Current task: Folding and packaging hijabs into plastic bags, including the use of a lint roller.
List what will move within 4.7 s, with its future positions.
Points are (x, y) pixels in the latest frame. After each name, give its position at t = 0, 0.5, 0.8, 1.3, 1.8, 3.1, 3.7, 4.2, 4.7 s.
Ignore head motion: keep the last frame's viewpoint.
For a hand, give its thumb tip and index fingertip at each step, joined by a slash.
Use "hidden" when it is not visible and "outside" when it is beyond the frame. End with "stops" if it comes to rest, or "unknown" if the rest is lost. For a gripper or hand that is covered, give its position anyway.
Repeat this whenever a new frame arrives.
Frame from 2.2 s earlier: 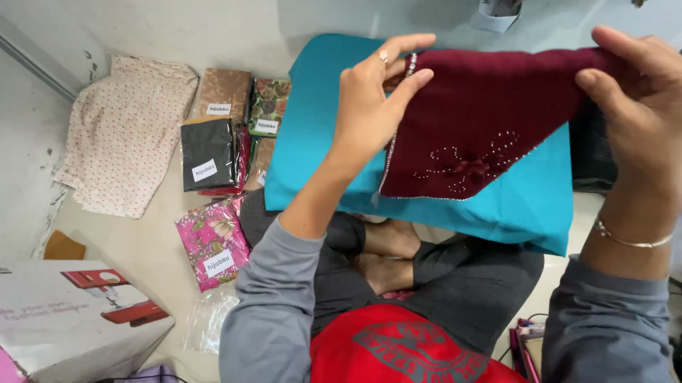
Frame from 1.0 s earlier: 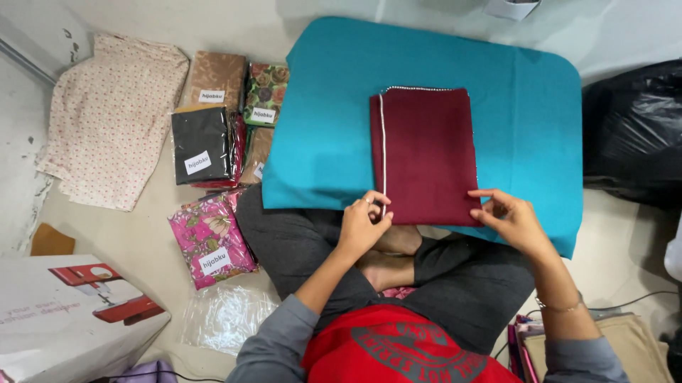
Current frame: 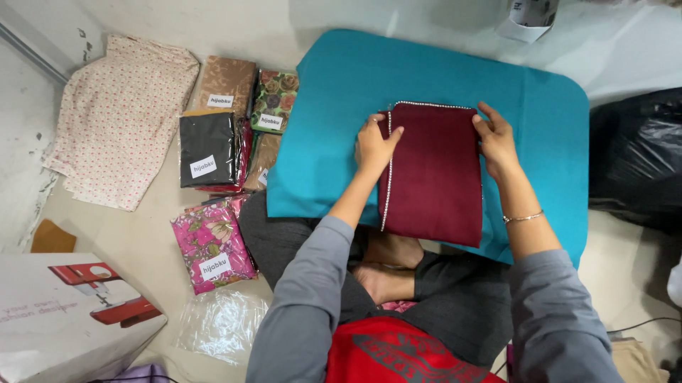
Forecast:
maroon beaded hijab: (432, 173) (432, 173) (434, 173) (435, 173) (432, 172) (442, 142) (440, 142) (440, 139) (473, 147)
left hand: (401, 127)/(381, 115) (406, 115)/(398, 114) (402, 109)/(384, 97) (404, 124)/(375, 106) (390, 231)/(376, 199) (397, 122)/(402, 121) (399, 137)/(389, 114) (416, 126)/(405, 116) (432, 140)/(441, 108)
right hand: (475, 117)/(477, 103) (467, 122)/(472, 113) (473, 110)/(479, 98) (478, 121)/(490, 104) (467, 243)/(465, 211) (488, 156)/(479, 147) (476, 134)/(484, 134) (464, 122)/(465, 116) (511, 161)/(508, 128)

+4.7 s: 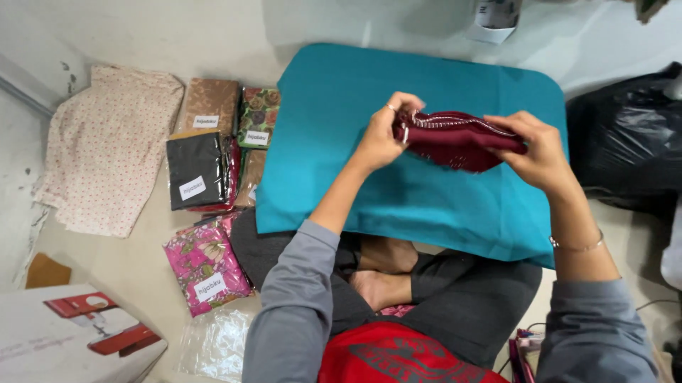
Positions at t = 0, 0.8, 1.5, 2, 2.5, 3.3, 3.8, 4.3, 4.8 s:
maroon beaded hijab: (456, 139) (444, 168) (596, 110) (500, 148) (506, 150) (511, 160) stops
clear plastic bag: hidden hidden hidden outside outside (401, 158) (397, 161) (405, 167) (407, 175)
left hand: (416, 136)/(421, 104) (417, 196)/(419, 191) unknown
right hand: (493, 151)/(488, 119) (442, 211)/(437, 172) (577, 147)/(582, 149) (477, 175)/(481, 150) (478, 174)/(487, 146) (454, 160)/(453, 139) (428, 166)/(436, 152) (435, 155)/(432, 149) (435, 158)/(432, 153)

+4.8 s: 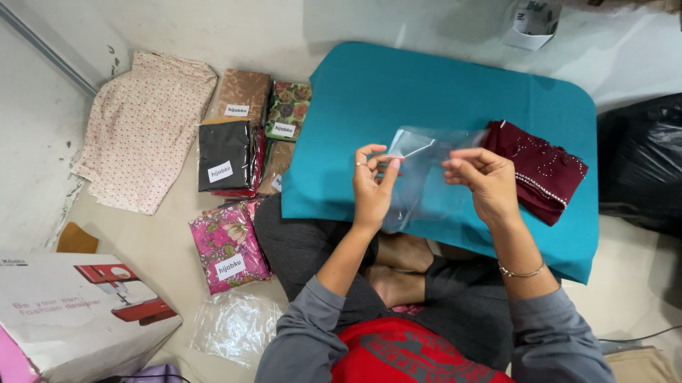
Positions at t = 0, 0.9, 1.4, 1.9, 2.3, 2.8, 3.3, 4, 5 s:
maroon beaded hijab: (535, 169) (535, 169) (535, 169) (528, 165) (533, 166) (538, 162) (561, 178) (500, 191) (507, 170)
clear plastic bag: (429, 176) (429, 174) (405, 146) (384, 150) (385, 139) (374, 136) stops
left hand: (395, 160)/(384, 149) (418, 186)/(435, 183) (349, 90)/(346, 92) (356, 91)/(349, 73) (429, 194)/(432, 170) (491, 198)/(511, 152) (523, 147)/(538, 135) (479, 154)/(486, 143) (473, 175)/(475, 163)
right hand: (457, 162)/(455, 156) (455, 162)/(451, 157) (455, 176)/(453, 165) (483, 169)/(494, 151) (491, 186)/(501, 151) (510, 186)/(512, 170) (586, 185)/(583, 160) (532, 182)/(532, 165) (498, 192)/(508, 179)

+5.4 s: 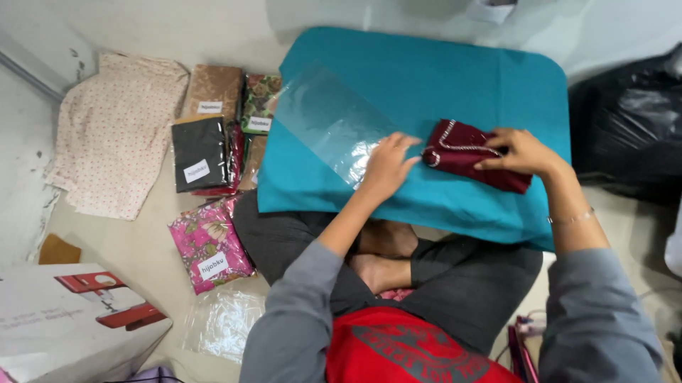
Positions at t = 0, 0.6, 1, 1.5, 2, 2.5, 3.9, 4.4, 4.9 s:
maroon beaded hijab: (475, 155) (474, 144) (413, 183) (409, 179) (400, 181) (383, 174) (401, 160) (406, 152) (416, 156)
clear plastic bag: (334, 126) (340, 127) (332, 123) (336, 119) (323, 113) (316, 98) (347, 103) (355, 93) (353, 92)
left hand: (416, 164)/(414, 145) (358, 171)/(365, 165) (355, 173)/(359, 163) (354, 178)/(360, 154) (356, 176)/(362, 149) (367, 178)/(375, 157) (356, 140)/(375, 137) (375, 129)/(381, 122) (366, 125)/(372, 116)
right hand: (479, 169)/(483, 152) (483, 158)/(486, 138) (424, 191)/(416, 174) (417, 185)/(412, 168) (404, 185)/(400, 169) (397, 182)/(387, 165) (411, 173)/(410, 155) (411, 171)/(405, 154) (390, 181)/(377, 142)

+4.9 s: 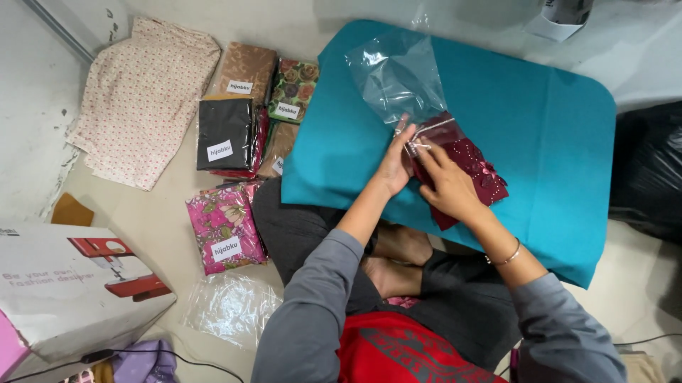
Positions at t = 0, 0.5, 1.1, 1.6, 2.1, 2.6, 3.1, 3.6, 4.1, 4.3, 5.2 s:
maroon beaded hijab: (456, 167) (446, 164) (466, 167) (463, 182) (464, 175) (459, 175) (463, 174) (457, 164) (455, 159) (454, 155) (438, 143)
clear plastic bag: (403, 90) (403, 88) (409, 91) (397, 121) (418, 111) (421, 116) (434, 118) (430, 117) (427, 124) (429, 121) (421, 125)
left hand: (409, 127)/(414, 118) (432, 144)/(431, 138) (435, 151)/(446, 145) (386, 144)/(430, 137) (409, 142)/(448, 140) (408, 139)/(449, 136) (419, 138)/(452, 141) (449, 167)/(448, 156) (454, 179)/(451, 164) (448, 167)/(447, 160) (430, 168)/(401, 149)
right hand: (423, 187)/(418, 146) (450, 168)/(447, 148) (491, 192)/(482, 178) (492, 208)/(485, 196) (486, 198)/(483, 186) (474, 203)/(478, 185) (480, 187)/(480, 175) (469, 192)/(471, 175) (473, 183)/(472, 170) (471, 176)/(468, 167) (450, 170)/(453, 160)

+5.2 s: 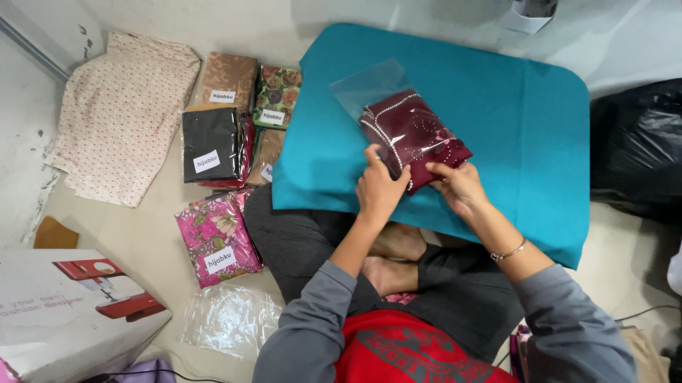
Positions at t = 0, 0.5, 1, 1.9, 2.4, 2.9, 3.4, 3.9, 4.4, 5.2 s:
maroon beaded hijab: (416, 139) (404, 128) (391, 122) (380, 119) (390, 128) (419, 138) (389, 128) (379, 129) (370, 120) (362, 120)
clear plastic bag: (397, 123) (389, 116) (370, 113) (370, 112) (384, 123) (414, 141) (381, 124) (374, 125) (369, 122) (361, 120)
left hand: (410, 165)/(380, 148) (394, 170)/(396, 161) (411, 163)/(405, 153) (462, 125)/(452, 69) unknown
right hand: (430, 166)/(432, 155) (415, 157)/(415, 151) (418, 138)/(420, 133) (433, 139)/(421, 132) (416, 139)/(414, 134) (419, 140)/(417, 134) (419, 143)/(412, 144) (392, 149)/(391, 151) (379, 137)/(383, 133) (394, 180)/(382, 159)

